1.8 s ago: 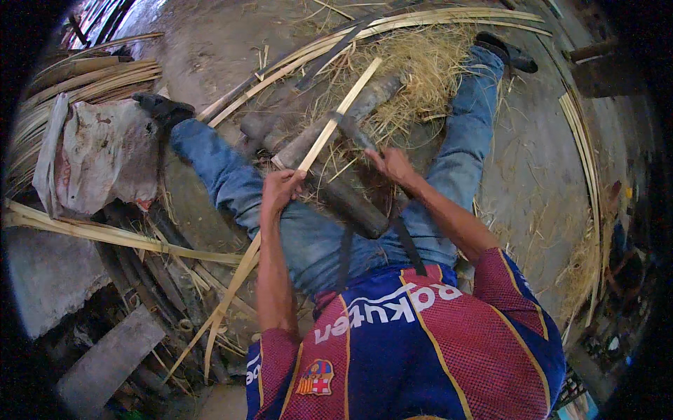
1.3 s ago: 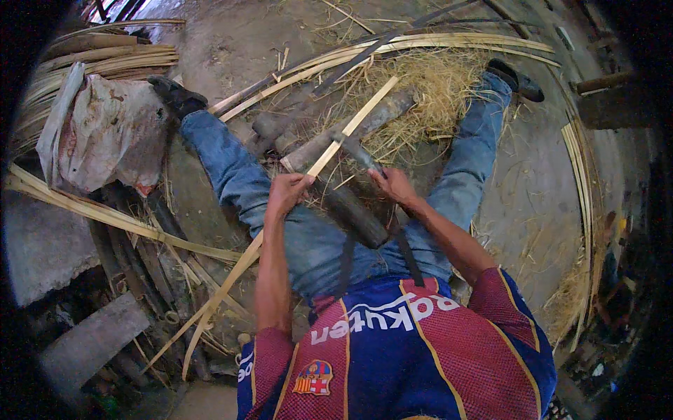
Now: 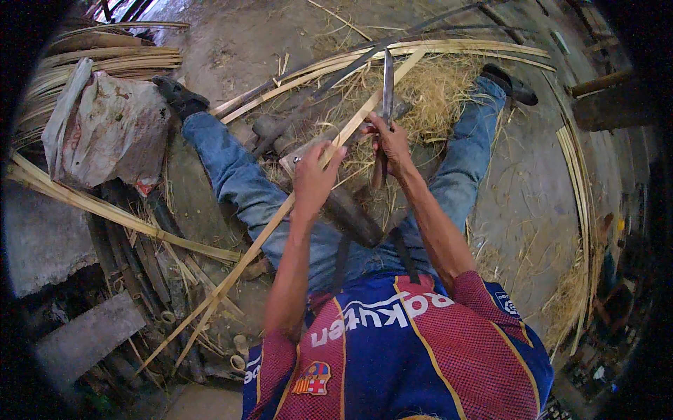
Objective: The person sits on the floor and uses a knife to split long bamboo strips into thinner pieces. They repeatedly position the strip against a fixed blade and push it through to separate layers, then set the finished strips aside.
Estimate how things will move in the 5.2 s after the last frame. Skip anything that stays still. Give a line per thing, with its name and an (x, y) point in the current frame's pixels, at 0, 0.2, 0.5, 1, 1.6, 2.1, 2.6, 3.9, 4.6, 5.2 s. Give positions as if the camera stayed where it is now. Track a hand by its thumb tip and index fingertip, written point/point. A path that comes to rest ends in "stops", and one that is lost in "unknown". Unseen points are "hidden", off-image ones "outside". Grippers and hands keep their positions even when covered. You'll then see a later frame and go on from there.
long knife with wooden handle: (386, 113) (380, 107) (376, 109) (406, 110) (427, 76) (354, 191) (372, 144) (353, 161) (362, 153) (356, 171)
pale bamboo strip: (300, 189) (300, 188) (299, 191) (295, 206) (291, 201) (302, 200) (297, 198) (290, 197) (294, 195) (296, 199)
left hand: (341, 154)/(327, 148) (348, 136)/(339, 131) (336, 134)/(334, 131) (196, 211)/(195, 200) (261, 247)/(255, 231) (291, 218)/(287, 207) (289, 215)/(285, 206) (274, 228)/(267, 219) (275, 230)/(271, 218) (257, 260)/(253, 247)
right hand: (370, 117)/(369, 123) (365, 111)/(365, 119) (360, 114)/(363, 122) (393, 116)/(399, 121) (415, 93)/(429, 86) (361, 196)/(368, 192) (383, 170)/(387, 163) (371, 182)/(372, 175) (378, 174)/(381, 169) (382, 179)/(386, 176)

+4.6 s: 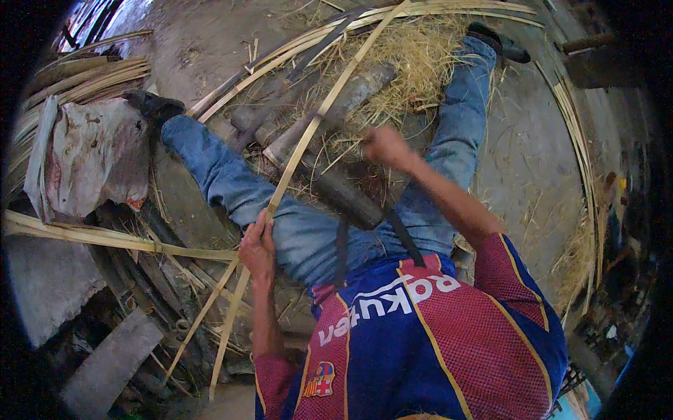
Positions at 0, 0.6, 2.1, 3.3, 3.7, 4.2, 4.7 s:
long knife with wooden handle: (350, 129) (347, 147) (348, 139) (339, 152) (352, 135) (336, 162) (359, 132)
left hand: (269, 223)/(264, 211) (257, 256)/(251, 243) (282, 188)/(279, 193) (283, 187)/(279, 188) (283, 189)/(274, 179) (284, 188)/(277, 176) (286, 186)/(276, 172)
right hand: (371, 149)/(373, 143) (375, 153)/(379, 149) (349, 153)/(361, 174) (345, 162)/(359, 180) (355, 142)/(361, 163) (348, 160)/(356, 181) (360, 145)/(359, 166)

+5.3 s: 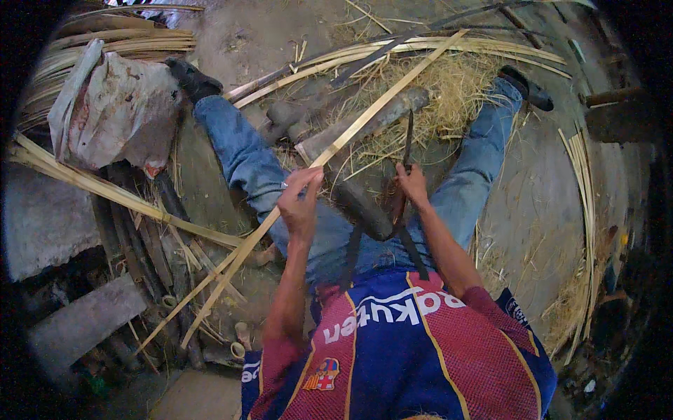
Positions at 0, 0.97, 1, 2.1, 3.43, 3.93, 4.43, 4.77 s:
pale bamboo strip: (318, 165) (186, 272) (171, 284) (220, 241) (194, 296) stops
left hand: (317, 178)/(317, 174) (215, 263)/(201, 253) (191, 277)/(178, 269) (200, 277)/(196, 273) (240, 181)/(226, 177) (238, 194)/(232, 191) (452, 283)/(461, 274) (395, 234)/(396, 218)
right hand: (398, 164)/(406, 167) (390, 94)/(382, 72) (385, 96)/(376, 80) (308, 172)/(310, 157) (391, 179)/(408, 178) (391, 180)/(405, 178) (389, 180)/(400, 179) (391, 179)/(403, 174)

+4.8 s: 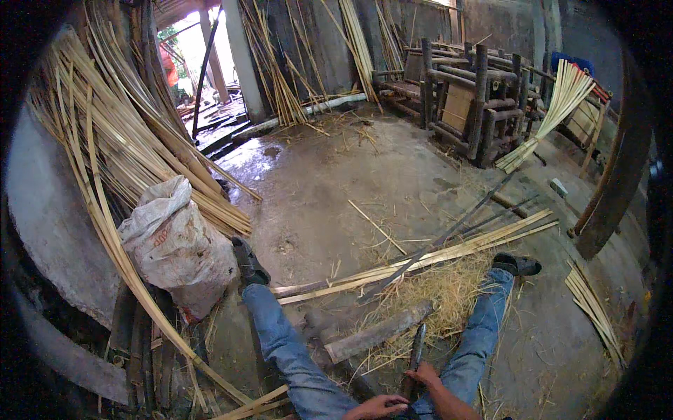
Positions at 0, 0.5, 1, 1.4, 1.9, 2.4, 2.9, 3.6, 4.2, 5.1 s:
long knife with wooden handle: (415, 358) (427, 353) (430, 352) (421, 353) (424, 352) (407, 354) (429, 353) (427, 350) (391, 363) (365, 351)
bamboo strip with one dark side: (436, 244) (436, 244) (436, 244) (436, 244) (436, 244) (436, 244) (427, 260) (439, 281) (435, 289) (422, 289)
left hand: (404, 409)/(406, 399) (382, 376)/(386, 377) (185, 296)/(172, 279) (210, 270)/(200, 250) (232, 263)/(220, 239) (299, 304)/(292, 292) (334, 331)/(322, 340) (363, 338)/(346, 341) (398, 305)/(390, 299) (409, 304)/(405, 306)
right hand: (405, 373)/(416, 368) (419, 362)/(422, 364) (422, 359)/(429, 359) (414, 358)/(420, 363) (418, 355)/(415, 362) (400, 368)/(405, 368) (418, 360)/(421, 365) (415, 357)/(420, 362) (390, 371)/(392, 371) (367, 381)/(370, 380)

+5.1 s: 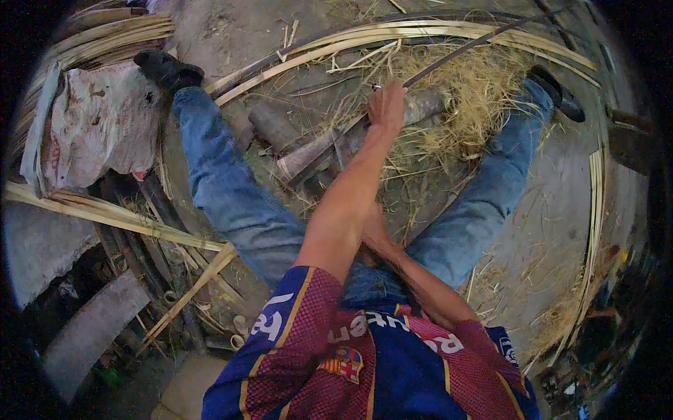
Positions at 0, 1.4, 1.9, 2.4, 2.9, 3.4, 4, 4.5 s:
long knife with wooden handle: (341, 160) (315, 188) (366, 128) (341, 160) (342, 131) (347, 141) (355, 130) (304, 196)
bamboo strip with one dark side: (426, 71) (431, 72) (422, 79) (423, 80) (418, 76) (414, 80) stops
left hand: (404, 90)/(398, 91) (413, 92)/(410, 87) (411, 98)/(409, 85) (409, 99)/(407, 88) (396, 98)/(390, 94) (402, 101)/(391, 92) stops
right hand: (345, 205)/(350, 199) (328, 226)/(332, 212) (366, 186)/(371, 181) (338, 219)/(341, 205) (355, 189)/(359, 183) (340, 209)/(345, 194) (356, 194)/(357, 184) (327, 225)/(331, 205)

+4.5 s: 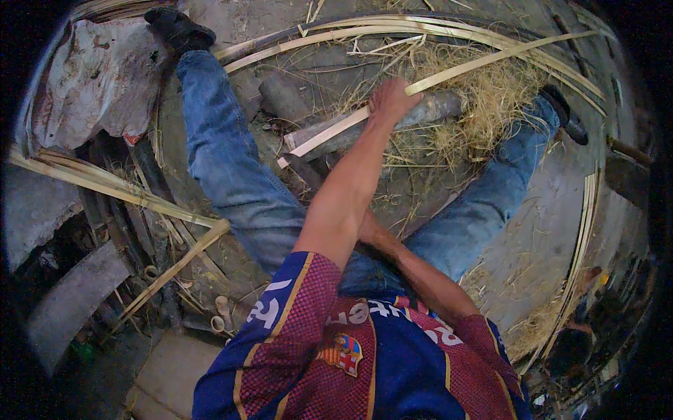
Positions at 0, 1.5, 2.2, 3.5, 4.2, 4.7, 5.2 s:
long knife with wooden handle: (309, 176) (417, 152) (400, 150) (457, 109) (398, 114) (397, 146) (407, 140)
bamboo strip with one dark side: (433, 80) (450, 87) (454, 75) (437, 122) (432, 80) (427, 85) (434, 83)
left hand: (423, 100)/(406, 93) (230, 196)/(221, 190) (328, 162)/(321, 166) (264, 233)/(259, 227) (304, 168)/(301, 182) (312, 176)/(307, 183) (316, 177)/(308, 189)
right hand: (331, 209)/(335, 189) (410, 170)/(422, 169) (403, 161)/(413, 170) (453, 122)/(449, 138) (400, 132)/(408, 149) (398, 169)/(414, 170) (417, 150)/(434, 153)

